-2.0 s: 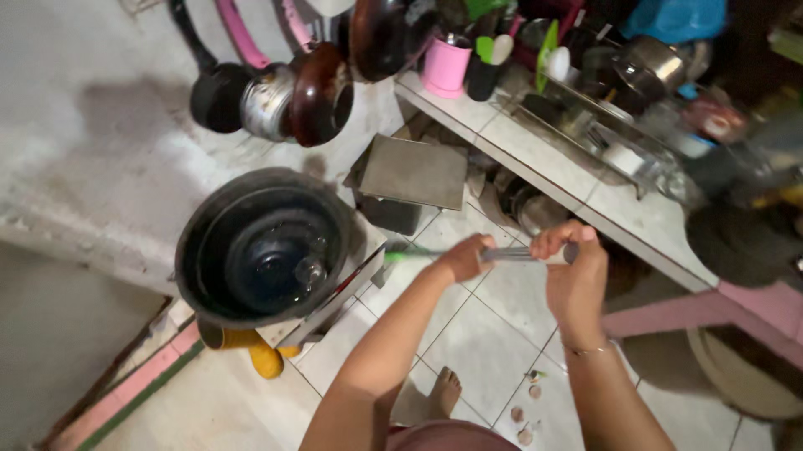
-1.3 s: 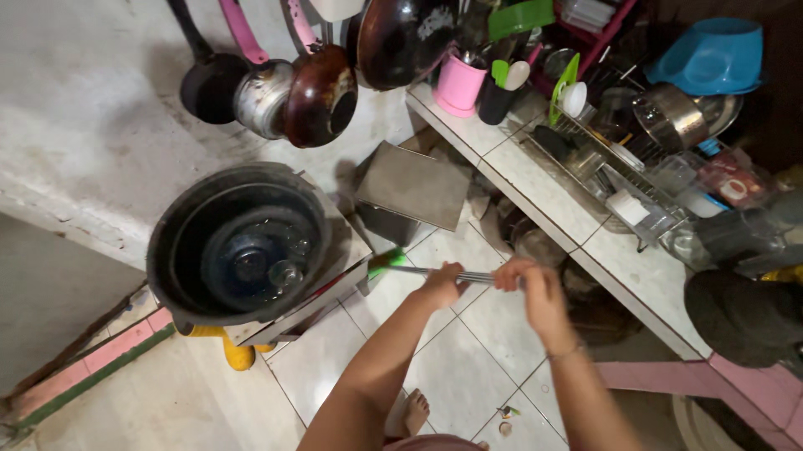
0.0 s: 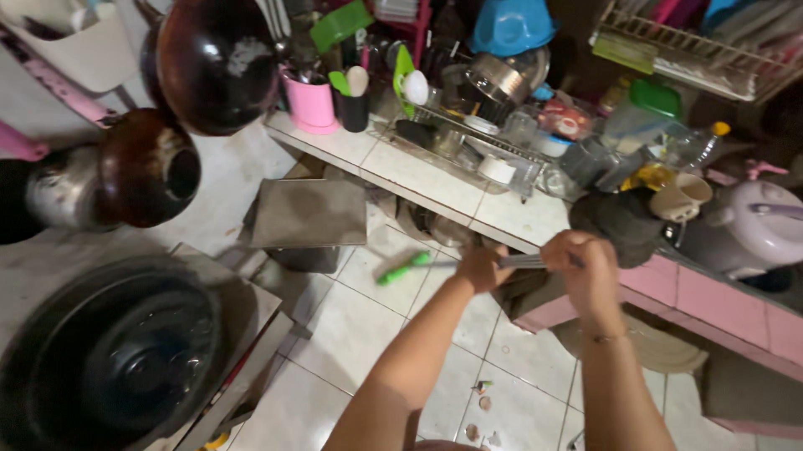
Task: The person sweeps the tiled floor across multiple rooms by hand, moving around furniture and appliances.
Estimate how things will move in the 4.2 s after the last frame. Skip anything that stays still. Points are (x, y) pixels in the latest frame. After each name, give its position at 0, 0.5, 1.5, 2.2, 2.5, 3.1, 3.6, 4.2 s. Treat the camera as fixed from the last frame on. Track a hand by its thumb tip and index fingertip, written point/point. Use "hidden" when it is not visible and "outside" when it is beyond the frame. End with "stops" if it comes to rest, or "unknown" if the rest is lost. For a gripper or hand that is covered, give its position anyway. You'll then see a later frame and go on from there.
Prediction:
green broom with grey handle: (452, 263) (490, 282) (476, 285) (401, 327) (440, 385) (386, 395) outside outside
black and white pen: hidden (526, 398) (526, 398) (526, 398) (526, 398) (526, 398) (545, 447) outside
left hand: (514, 266)/(500, 264) (549, 298)/(538, 294) (508, 322)/(505, 314) (446, 367)/(446, 372) (470, 423)/(451, 419) (444, 447)/(441, 438) outside outside
right hand: (573, 242)/(562, 265) (589, 265)/(574, 282) (527, 298)/(508, 311) (469, 376)/(451, 383) (457, 446)/(450, 446) outside outside outside

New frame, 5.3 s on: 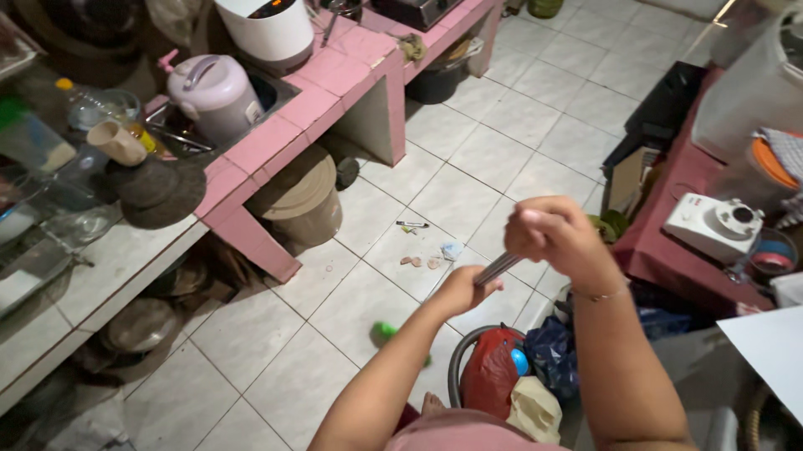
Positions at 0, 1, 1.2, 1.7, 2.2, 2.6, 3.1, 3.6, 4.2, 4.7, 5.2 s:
green broom with grey handle: (452, 297) (390, 242) (336, 268) (380, 198) (372, 163) (335, 183) (376, 148) (311, 246) (343, 163) (420, 128) (481, 142)
left hand: (497, 286)/(493, 290) (433, 236)/(426, 237) (381, 249)/(379, 249) (415, 193)/(417, 194) (405, 167)/(406, 170) (374, 198)/(372, 199) (401, 155)/(399, 157) (338, 255)/(342, 255) (377, 175)/(382, 172) (449, 139)/(447, 146) (503, 150)/(502, 159)
right hand: (520, 223)/(528, 247) (460, 137)/(473, 160) (393, 170)/(392, 182) (396, 115)/(404, 136) (363, 95)/(367, 111) (368, 98)/(372, 116) (390, 67)/(398, 86) (321, 151)/(328, 159) (356, 97)/(362, 113) (435, 56)/(439, 73) (497, 68)/(515, 75)

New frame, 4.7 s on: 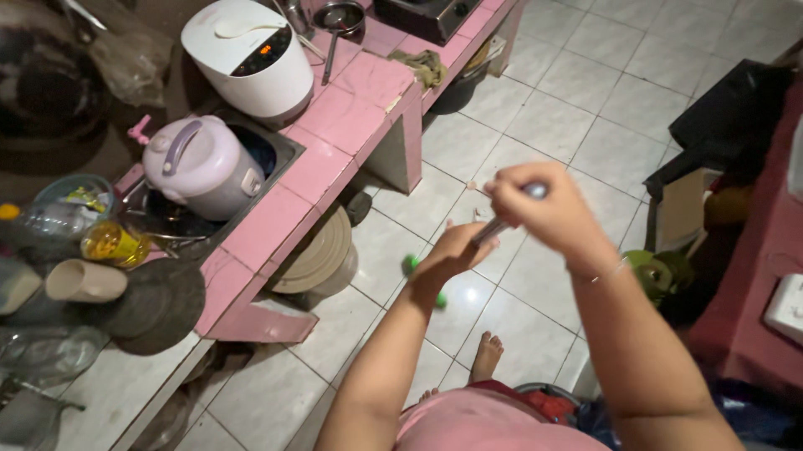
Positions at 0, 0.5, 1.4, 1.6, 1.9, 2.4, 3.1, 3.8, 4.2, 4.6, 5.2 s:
green broom with grey handle: (462, 251) (535, 247) (647, 191) (639, 185) (612, 152) (505, 189) (569, 123) (478, 155) (528, 141) (527, 153) (611, 110)
left hand: (494, 244)/(489, 246) (555, 238)/(552, 245) (659, 206)/(652, 210) (641, 201)/(640, 201) (610, 172)/(606, 176) (520, 201)/(520, 201) (575, 140)/(573, 139) (469, 178)/(466, 176) (542, 160)/(527, 171) (541, 180)/(527, 183) (623, 130)/(620, 136)
right hand: (496, 188)/(502, 210) (569, 171)/(595, 183) (738, 122)/(768, 134) (701, 132)/(722, 141) (674, 114)/(681, 124) (586, 116)/(587, 131) (625, 47)/(637, 69) (525, 140)/(536, 146) (589, 89)/(597, 104) (588, 80)/(595, 96) (669, 34)/(672, 57)

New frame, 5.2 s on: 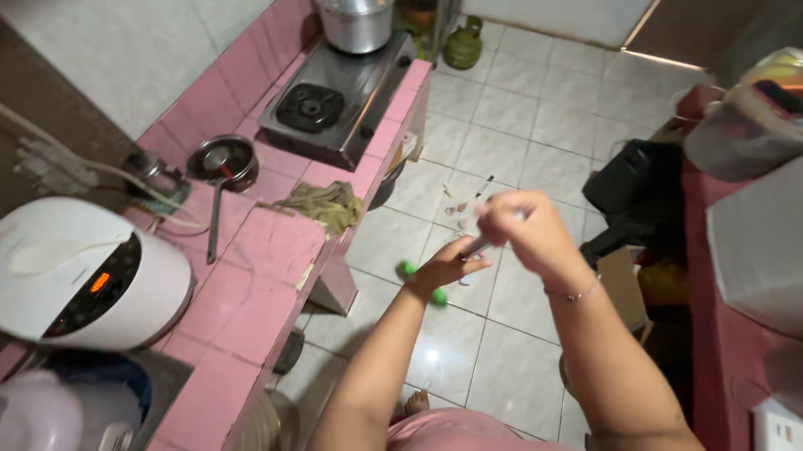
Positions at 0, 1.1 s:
green broom with grey handle: (455, 261) (492, 285)
left hand: (479, 259)/(481, 255) (521, 284)/(516, 286)
right hand: (482, 210)/(492, 233) (560, 252)/(560, 276)

